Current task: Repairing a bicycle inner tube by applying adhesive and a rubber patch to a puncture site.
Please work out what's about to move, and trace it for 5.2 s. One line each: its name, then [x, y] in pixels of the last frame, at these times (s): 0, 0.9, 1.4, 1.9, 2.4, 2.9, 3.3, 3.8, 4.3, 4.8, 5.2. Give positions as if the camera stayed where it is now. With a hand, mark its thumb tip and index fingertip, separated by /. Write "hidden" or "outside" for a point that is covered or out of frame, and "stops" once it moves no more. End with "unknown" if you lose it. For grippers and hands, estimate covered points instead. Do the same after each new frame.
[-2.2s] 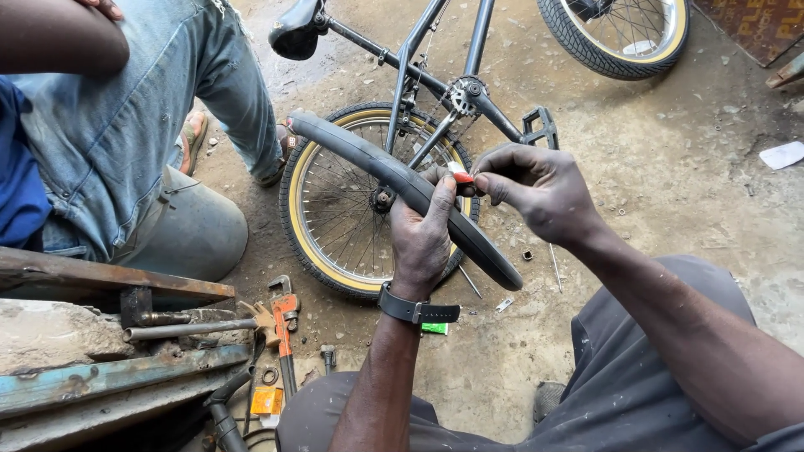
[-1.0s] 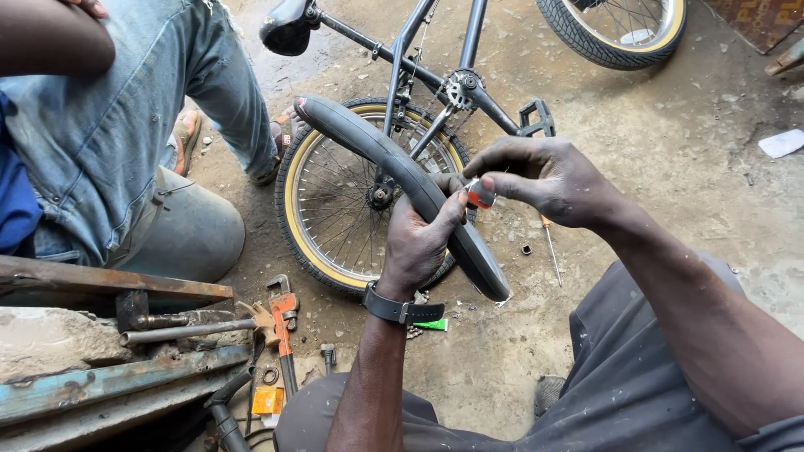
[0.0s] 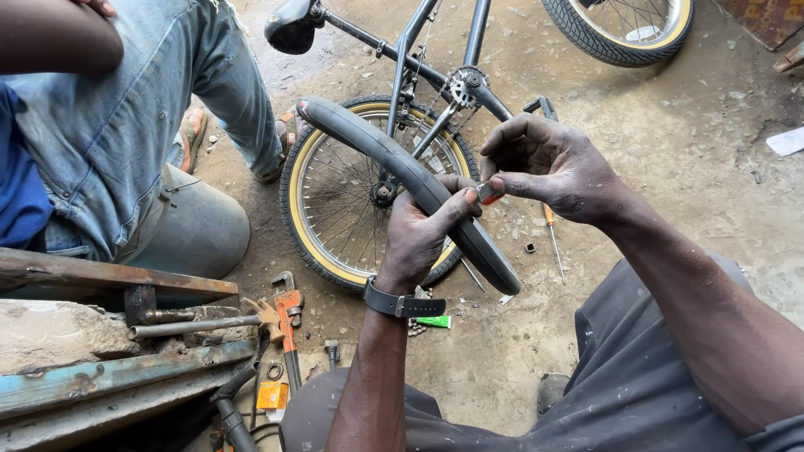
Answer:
orange and black rubber patch: [489, 193] [476, 183] [479, 184] [481, 185] [476, 184] [474, 185] [473, 188] [463, 184] [468, 182] [479, 174] [477, 173]
silver foil patch backing: [487, 190] hidden hidden hidden hidden [482, 169] [490, 172] [515, 141] [581, 214] hidden hidden
left hand: [475, 194]/[474, 189] [473, 181]/[472, 180] [474, 185]/[473, 185] [470, 179]/[471, 182] [476, 182]/[478, 185] [468, 181]/[470, 181] [462, 189]/[465, 184] [448, 193]/[455, 186] [451, 189]/[455, 182] [460, 190]/[469, 177] [462, 192]/[464, 182]
right hand: [490, 188]/[483, 149] [480, 174]/[481, 174] [480, 175]/[479, 177] [482, 177]/[480, 175] [472, 177]/[477, 178] [477, 177]/[476, 175] [494, 167]/[492, 168] [527, 139]/[522, 136] [500, 169]/[497, 164] [494, 163]/[493, 167] [493, 162]/[492, 169]

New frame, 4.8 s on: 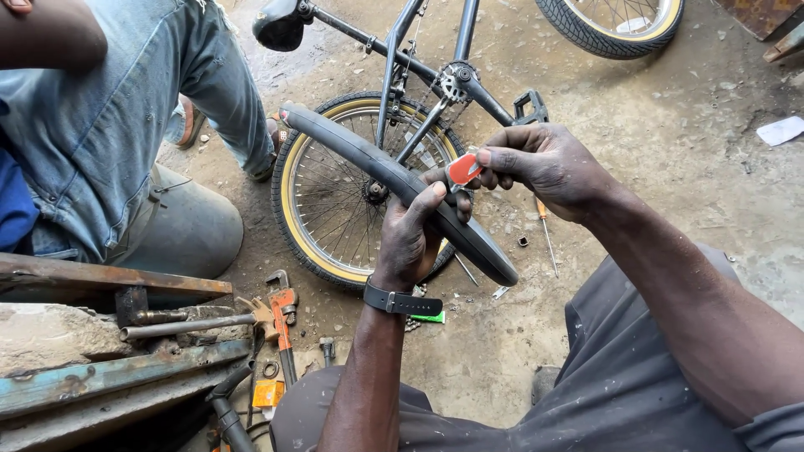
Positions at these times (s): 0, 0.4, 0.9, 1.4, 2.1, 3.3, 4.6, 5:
black rubber inner tube: [401, 181] [398, 185] [394, 187] [394, 187] [393, 188] [391, 185] [384, 187] [384, 183]
orange and black rubber patch: [465, 168] [463, 167] [448, 173] [448, 172] [452, 174] [451, 177] [445, 174] [454, 180]
left hand: [446, 185]/[455, 172] [448, 186]/[450, 176] [444, 181]/[441, 178] [447, 179]/[442, 176] [452, 182]/[448, 182] [447, 184]/[443, 183] [434, 186]/[429, 186] [444, 190]/[442, 186]
right hand: [480, 157]/[479, 161] [479, 156]/[478, 163] [460, 170]/[463, 158] [459, 173]/[463, 163] [462, 171]/[464, 164] [461, 176]/[464, 174] [471, 158]/[462, 165] [471, 164]/[468, 163]

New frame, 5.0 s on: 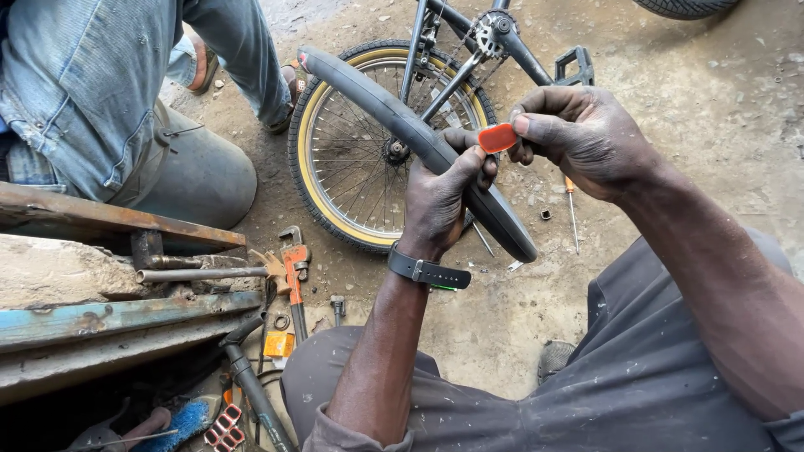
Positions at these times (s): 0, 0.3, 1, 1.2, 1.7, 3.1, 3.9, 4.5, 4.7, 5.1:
black rubber inner tube: [420, 137] [426, 139] [481, 120] [485, 116] [491, 107] [494, 100] [501, 102] [503, 107] stops
orange and black rubber patch: [498, 138] [516, 106] [528, 103] [530, 106] [521, 126] [529, 133] [534, 136] [531, 140] stops
left hand: [485, 149]/[483, 145] [475, 159]/[483, 130] [550, 175]/[570, 171] [557, 181]/[572, 191] [561, 185]/[578, 196] [557, 173]/[575, 181] [563, 174]/[579, 187] [567, 170]/[578, 194] [564, 170]/[574, 192] [572, 181]/[581, 193]
right hand: [519, 121]/[515, 121] [538, 95]/[539, 98] [550, 92]/[561, 96] [553, 98]/[567, 107] [543, 128]/[555, 132] [544, 140]/[554, 148] [548, 141]/[560, 149] [544, 151]/[549, 151] [542, 152]/[547, 153] [542, 143]/[545, 121]

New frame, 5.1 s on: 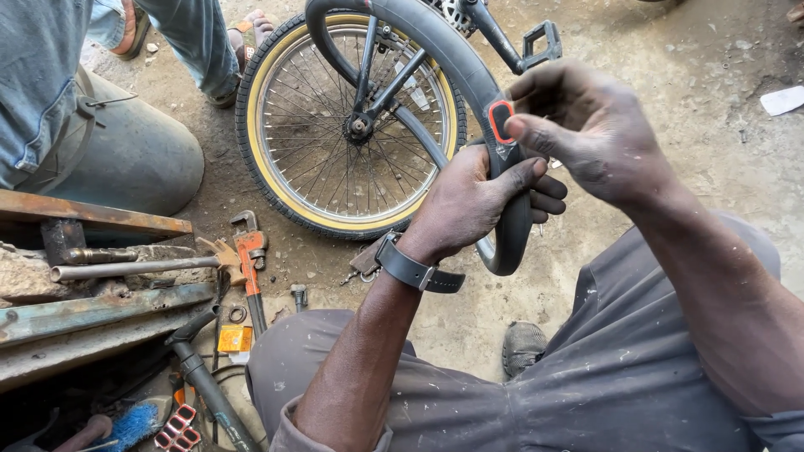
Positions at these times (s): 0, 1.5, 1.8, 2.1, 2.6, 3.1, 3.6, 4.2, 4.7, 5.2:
black rubber inner tube: [472, 80] [423, 110] [434, 115] [428, 115] [417, 110] [420, 95] [379, 91] [427, 86] [420, 97] [416, 104]
orange and black rubber patch: [502, 122] [464, 153] [475, 150] [465, 147] [452, 140] [456, 115] [404, 105] [461, 106] [461, 135] [460, 142]
left hand: [541, 165]/[550, 178] [462, 114]/[453, 124] [477, 122]/[467, 135] [460, 114]/[452, 125] [441, 111]/[441, 128] [461, 116]/[453, 108] [400, 107]/[408, 118] [441, 96]/[448, 115] [449, 102]/[445, 126] [449, 108]/[446, 115]
right hand: [511, 122]/[514, 97] [482, 134]/[465, 144] [468, 131]/[471, 146] [457, 148]/[459, 140] [444, 168]/[461, 142] [467, 115]/[467, 123] [418, 109]/[424, 115] [453, 115]/[460, 134] [462, 124]/[455, 151] [465, 128]/[462, 136]

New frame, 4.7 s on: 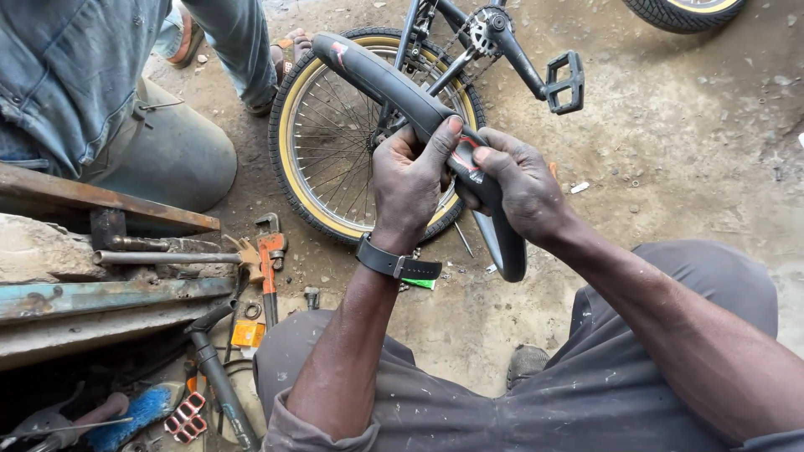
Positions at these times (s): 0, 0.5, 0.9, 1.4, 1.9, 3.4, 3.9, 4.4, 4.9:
black rubber inner tube: [432, 118] [430, 123] [424, 122] [424, 126] [414, 124] [424, 124] stops
orange and black rubber patch: [469, 154] [468, 161] [461, 167] [464, 169] [457, 163] [460, 172] [443, 167] [444, 166] [454, 163]
left hand: [458, 124]/[454, 145] [457, 129]/[455, 135] [451, 129]/[447, 148] [453, 136]/[450, 156] [440, 126]/[441, 153] [436, 134]/[443, 128] [431, 129]/[438, 123] [429, 125]/[437, 128] [433, 127]/[442, 130]
right hand: [469, 145]/[462, 168] [475, 148]/[472, 155] [468, 148]/[465, 155] [474, 143]/[471, 154] [450, 166]/[456, 162] [446, 145]/[465, 170] [441, 167]/[440, 165] [439, 168]/[441, 167] [449, 140]/[460, 163]

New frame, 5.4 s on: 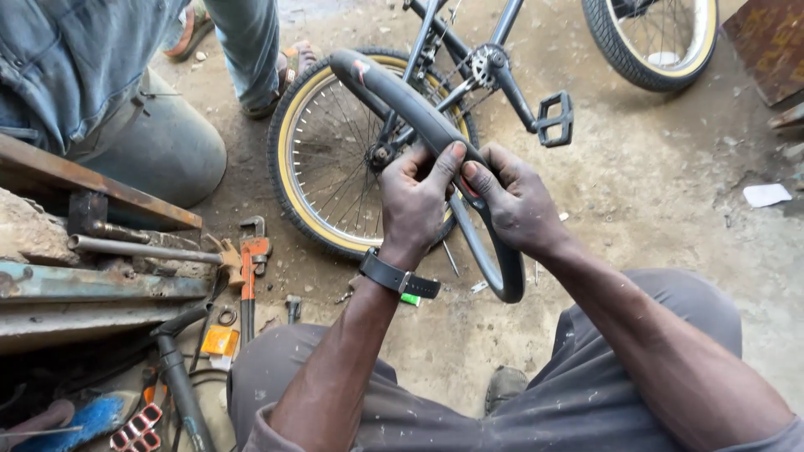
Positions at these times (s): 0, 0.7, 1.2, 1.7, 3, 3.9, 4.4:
black rubber inner tube: [441, 134] [427, 133] [433, 134] [438, 135] [425, 121] [422, 143] [407, 156]
orange and black rubber patch: [469, 181] [456, 178] [462, 186] [468, 188] [461, 177] [450, 182] [427, 179]
left hand: [463, 138]/[463, 152] [452, 139]/[450, 145] [456, 143]/[455, 149] [466, 139]/[463, 148] [452, 158]/[448, 153] [442, 165]/[441, 161] [425, 176]/[426, 173]
right hand: [466, 165]/[467, 184] [454, 168]/[457, 181] [458, 173]/[456, 187] [462, 174]/[461, 188] [474, 187]/[454, 165] [447, 167]/[448, 167] [428, 183]/[433, 181]

